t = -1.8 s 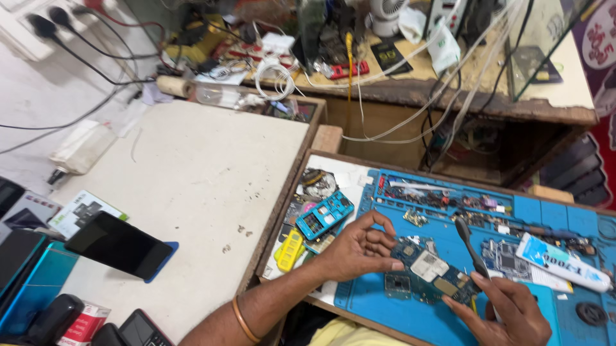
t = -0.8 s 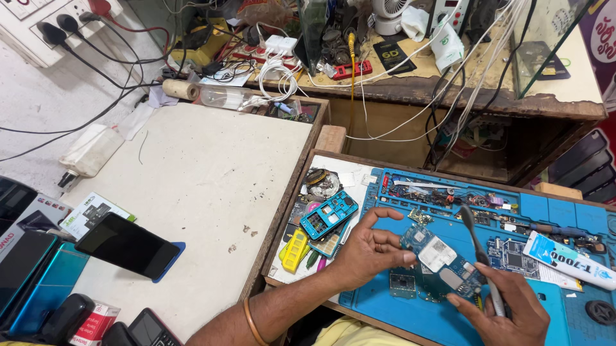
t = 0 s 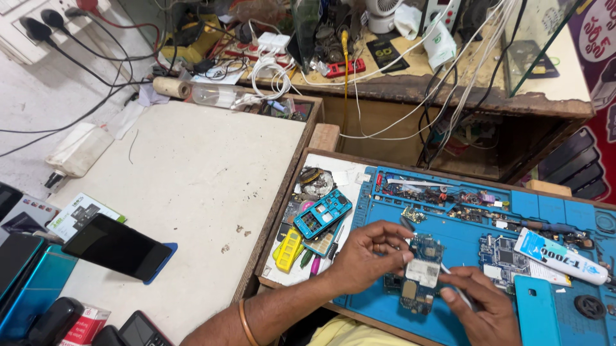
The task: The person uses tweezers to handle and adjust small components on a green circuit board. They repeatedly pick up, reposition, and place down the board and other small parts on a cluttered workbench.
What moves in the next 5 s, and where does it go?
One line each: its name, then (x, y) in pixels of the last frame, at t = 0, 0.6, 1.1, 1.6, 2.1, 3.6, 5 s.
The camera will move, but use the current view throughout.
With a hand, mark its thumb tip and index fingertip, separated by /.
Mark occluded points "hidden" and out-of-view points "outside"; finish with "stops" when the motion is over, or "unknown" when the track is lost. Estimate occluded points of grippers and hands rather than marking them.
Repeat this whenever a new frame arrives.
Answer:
blue-green circuit board with white-labelled shield: (422, 274) (426, 280) (424, 290) (427, 289) (436, 253) (408, 225) (416, 244)
dark grey toothbrush: (448, 274) (439, 277) (439, 267) (433, 274) (466, 250) (466, 262) (478, 261)
left hand: (407, 258)/(410, 240) (413, 261)/(416, 260) (416, 268)/(417, 269) (420, 272)/(422, 271) (415, 263)/(420, 263) (391, 235)/(397, 234) (393, 245)/(397, 245)
right hand: (447, 294)/(443, 280) (442, 292)/(440, 290) (450, 289)/(446, 286) (441, 293)/(439, 290) (474, 284)/(466, 272) (481, 287)/(480, 262) (490, 285)/(492, 262)

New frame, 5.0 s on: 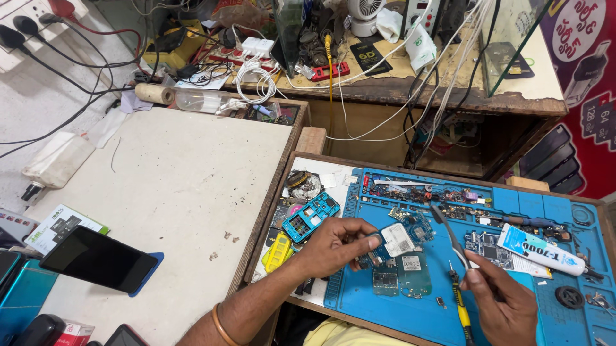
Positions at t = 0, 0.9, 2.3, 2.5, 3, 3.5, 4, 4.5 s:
blue-green circuit board with white-labelled shield: (398, 239) (388, 224) (387, 216) (378, 206) (391, 223) (398, 235) (395, 233) (399, 242)
dark grey toothbrush: (459, 252) (439, 253) (422, 262) (414, 264) (442, 259) (429, 270) (438, 268) (430, 272)
left hand: (375, 241)/(379, 241) (371, 231)/(376, 231) (376, 230)/(382, 228) (370, 223)/(370, 225) (378, 238)/(376, 241) (385, 244)/(381, 250) (382, 247)/(378, 250) (384, 255)/(380, 254)
right hand: (471, 275)/(472, 252) (447, 279)/(447, 255) (434, 287)/(430, 259) (428, 293)/(423, 265) (455, 280)/(444, 260) (439, 288)/(424, 271) (447, 282)/(436, 267) (446, 284)/(426, 269)

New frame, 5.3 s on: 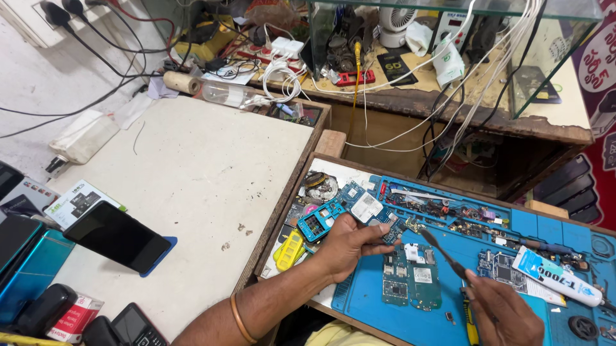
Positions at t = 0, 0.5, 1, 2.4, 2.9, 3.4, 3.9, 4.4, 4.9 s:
blue-green circuit board with white-labelled shield: (371, 210) (386, 225) (381, 218) (381, 219) (386, 226) (384, 223) (382, 221) (389, 228) (392, 227)
dark grey toothbrush: (458, 269) (440, 275) (433, 278) (444, 280) (441, 283) (445, 285) (446, 277) (446, 282) (434, 288)
left hand: (386, 227)/(391, 226) (397, 243)/(403, 242) (389, 231)/(395, 239) (386, 229)/(392, 234) (388, 235)/(395, 248) (385, 233)/(393, 249) (385, 231)/(391, 246) (392, 239)/(398, 255) (394, 239)/(400, 252)
right hand: (471, 296)/(472, 276) (453, 302)/(448, 280) (442, 302)/(440, 279) (449, 302)/(451, 281) (441, 302)/(449, 283) (449, 302)/(456, 287) (450, 303)/(459, 282) (447, 302)/(453, 277) (437, 305)/(441, 284)

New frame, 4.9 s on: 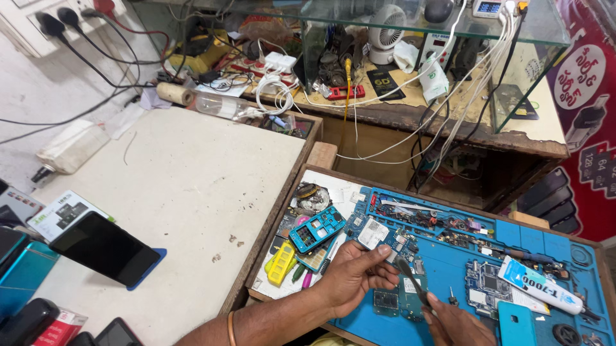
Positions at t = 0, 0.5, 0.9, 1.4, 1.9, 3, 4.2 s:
blue-green circuit board with white-labelled shield: (381, 236) (389, 259) (386, 260) (384, 253) (388, 258) (432, 241) (413, 257)
dark grey toothbrush: (424, 298) (451, 280) (460, 272) (460, 273) (464, 272) (479, 264) (479, 263)
left hand: (384, 249)/(390, 261) (395, 279)/(398, 273) (390, 279)/(372, 275) (390, 264)/(395, 244) (385, 254)/(401, 254) (421, 227)/(448, 232) (398, 246)/(427, 246)
right hand: (427, 314)/(430, 294) (448, 305)/(455, 282) (454, 306)/(447, 289) (453, 303)/(446, 288) (456, 302)/(449, 287) (470, 294)/(462, 281) (467, 294)/(460, 281)

